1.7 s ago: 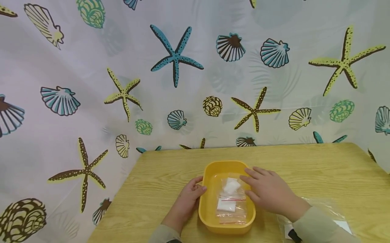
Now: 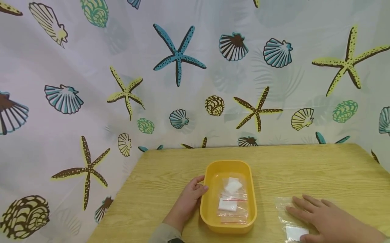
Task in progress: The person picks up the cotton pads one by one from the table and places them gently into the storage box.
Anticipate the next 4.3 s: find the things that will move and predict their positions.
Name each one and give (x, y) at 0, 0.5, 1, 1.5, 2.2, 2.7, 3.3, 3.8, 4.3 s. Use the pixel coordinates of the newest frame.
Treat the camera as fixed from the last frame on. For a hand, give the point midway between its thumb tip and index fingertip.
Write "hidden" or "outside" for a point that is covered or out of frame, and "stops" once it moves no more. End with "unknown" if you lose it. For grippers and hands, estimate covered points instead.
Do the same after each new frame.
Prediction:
cotton pad in clear zip bag: (295, 227) (296, 223) (296, 222) (295, 223) (291, 214) (274, 199) (251, 190) (235, 185) (231, 200)
right hand: (273, 212) (273, 213) (271, 209) (271, 213) (268, 200) (253, 184) (234, 175) (220, 172) (222, 173)

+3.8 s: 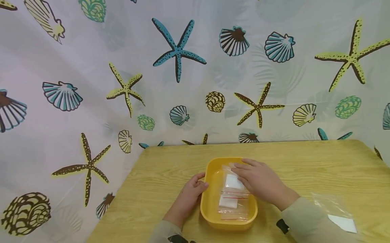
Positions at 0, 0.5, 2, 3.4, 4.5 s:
cotton pad in clear zip bag: (235, 182) (232, 197) stops
cotton pad in clear zip bag: (337, 217) (337, 217) (337, 217) (334, 217) (326, 199)
right hand: (220, 169) (222, 170) (264, 184) (303, 208) (303, 196)

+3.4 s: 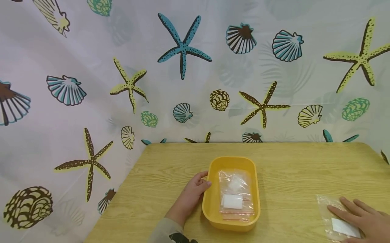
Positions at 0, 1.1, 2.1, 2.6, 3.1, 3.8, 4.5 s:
cotton pad in clear zip bag: (340, 221) (331, 202) (269, 178) (244, 176) (233, 178) (230, 190) (230, 190)
right hand: (307, 210) (306, 198) (251, 174) (227, 170) (218, 170) (223, 170) (240, 162)

